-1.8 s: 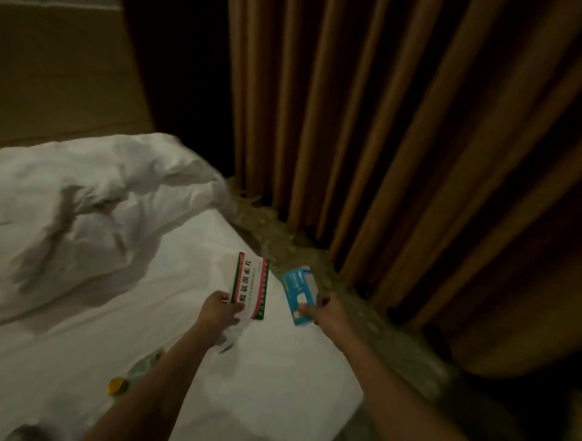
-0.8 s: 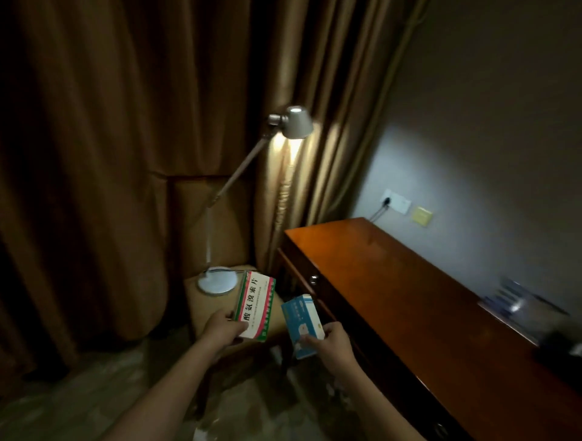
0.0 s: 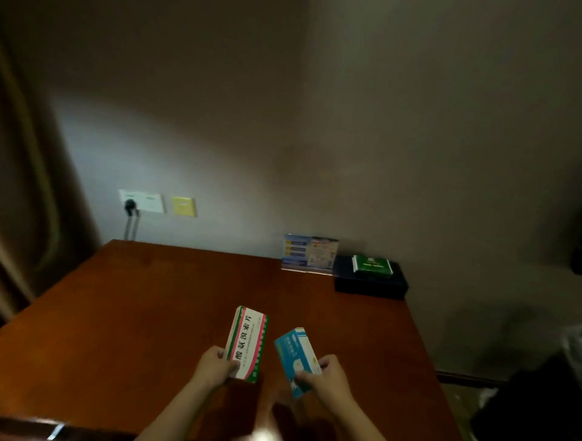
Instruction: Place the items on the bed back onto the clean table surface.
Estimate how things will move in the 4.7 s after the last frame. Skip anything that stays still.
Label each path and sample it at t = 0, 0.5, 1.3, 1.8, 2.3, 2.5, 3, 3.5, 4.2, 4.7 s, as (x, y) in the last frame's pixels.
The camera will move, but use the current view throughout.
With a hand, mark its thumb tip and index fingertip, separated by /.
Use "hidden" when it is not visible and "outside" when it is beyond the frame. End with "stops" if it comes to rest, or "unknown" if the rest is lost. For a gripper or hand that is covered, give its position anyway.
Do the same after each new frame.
white medicine box with red and green stripes: (246, 344) (295, 304) (282, 286) (293, 280) (308, 277) (308, 276) (314, 267) (317, 263) stops
blue and white box: (298, 361) (332, 317) (300, 311) (301, 305) (301, 305) (301, 305) (301, 305) (301, 305) (302, 303) (310, 280)
left hand: (236, 362)/(233, 357) (286, 314)/(282, 310) (272, 287)/(271, 287) (283, 282)/(285, 280) (295, 276)/(297, 271) (293, 275)/(294, 264) (297, 265)/(298, 263) (301, 265)/(301, 261) (283, 303)/(284, 303) (290, 287)/(293, 277)
right hand: (296, 376)/(314, 367) (329, 321)/(343, 319) (307, 309)/(310, 306) (305, 291)/(307, 282) (319, 289)/(321, 282) (318, 288)/(321, 281) (317, 278)/(325, 273) (321, 277)/(333, 273) (321, 316)/(316, 316) (322, 301)/(320, 293)

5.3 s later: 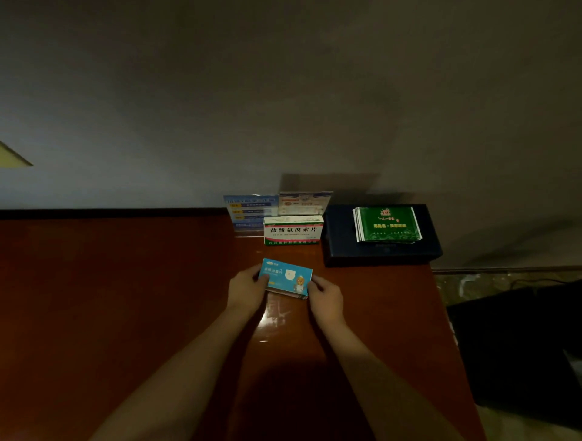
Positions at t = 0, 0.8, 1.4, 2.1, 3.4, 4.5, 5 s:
blue and white box: (286, 278) (288, 273) (297, 247) (296, 253) stops
left hand: (265, 271)/(259, 259) (264, 280)/(261, 268) (277, 259)/(275, 247) (296, 351)/(291, 338) unknown
right hand: (311, 281)/(311, 273) (310, 290)/(312, 272) (313, 276)/(323, 255) (365, 374)/(362, 352) unknown

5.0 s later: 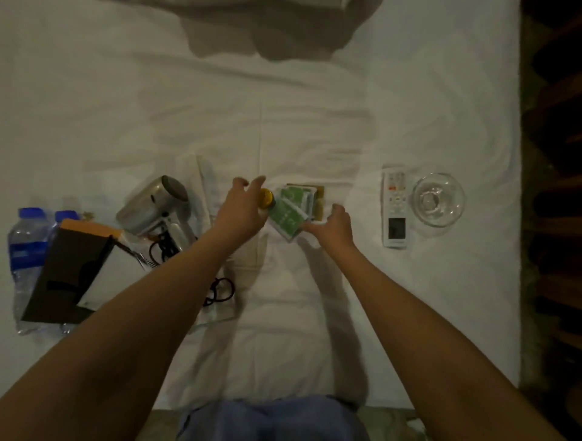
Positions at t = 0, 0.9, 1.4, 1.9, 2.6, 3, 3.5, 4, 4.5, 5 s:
small jar with gold lid: (266, 198) (286, 213) outside hidden outside outside outside outside outside outside
bunch of green sachets: (296, 209) (373, 248) hidden hidden hidden outside outside outside outside outside
left hand: (266, 209)/(261, 176) (281, 242)/(292, 201) unknown
right hand: (298, 222)/(333, 205) (364, 258)/(377, 234) outside unknown

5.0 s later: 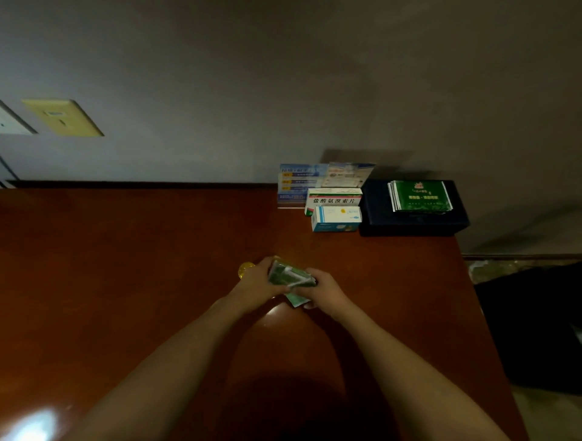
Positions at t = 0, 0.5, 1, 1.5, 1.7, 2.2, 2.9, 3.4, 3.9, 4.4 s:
small jar with gold lid: (246, 270) (246, 270) (246, 270) (246, 270) (246, 270) hidden hidden (247, 271) (260, 246) (275, 214)
bunch of green sachets: (292, 280) (295, 273) (290, 253) (289, 250) (289, 241) (295, 229) stops
left hand: (290, 289)/(280, 257) (286, 277)/(286, 267) (277, 259)/(284, 245) (281, 254)/(285, 243) (278, 249)/(279, 237) (284, 228)/(279, 223) (282, 223)/(274, 221) (250, 281)/(246, 262) (265, 253)/(257, 236) (281, 218)/(268, 213)
right hand: (294, 289)/(293, 281) (303, 282)/(302, 267) (305, 260)/(312, 239) (299, 257)/(297, 246) (301, 248)/(296, 236) (304, 234)/(306, 238) (314, 234)/(315, 237) (279, 275)/(281, 278) (300, 262)/(301, 259) (308, 251)/(309, 249)

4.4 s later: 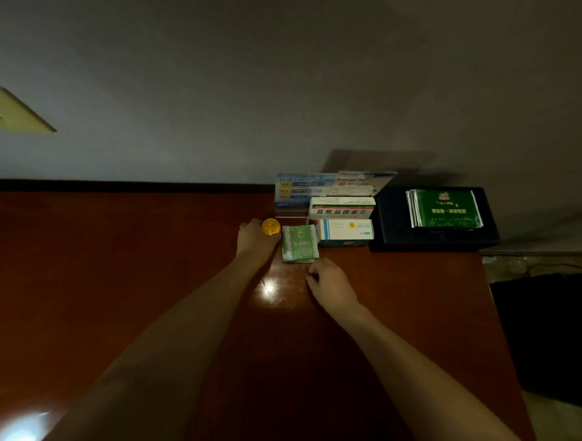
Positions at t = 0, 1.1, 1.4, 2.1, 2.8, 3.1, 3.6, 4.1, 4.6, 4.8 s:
left hand: (278, 231)/(264, 224) (311, 378)/(311, 351) outside unknown
right hand: (309, 271)/(311, 268) (385, 393)/(385, 371) outside unknown

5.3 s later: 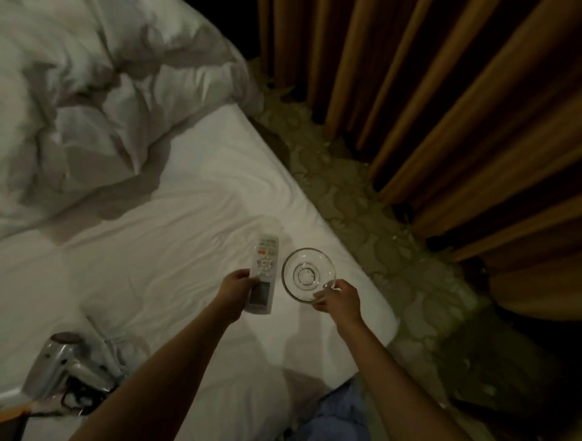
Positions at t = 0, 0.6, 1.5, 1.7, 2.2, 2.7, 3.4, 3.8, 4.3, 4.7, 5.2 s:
white remote control: (263, 274) (478, 431) hidden hidden hidden hidden hidden hidden hidden hidden hidden
clear glass ashtray: (308, 275) outside hidden hidden hidden hidden hidden hidden hidden hidden hidden
left hand: (257, 281)/(259, 276) outside/(476, 417) unknown
right hand: (326, 288)/(323, 290) outside unknown

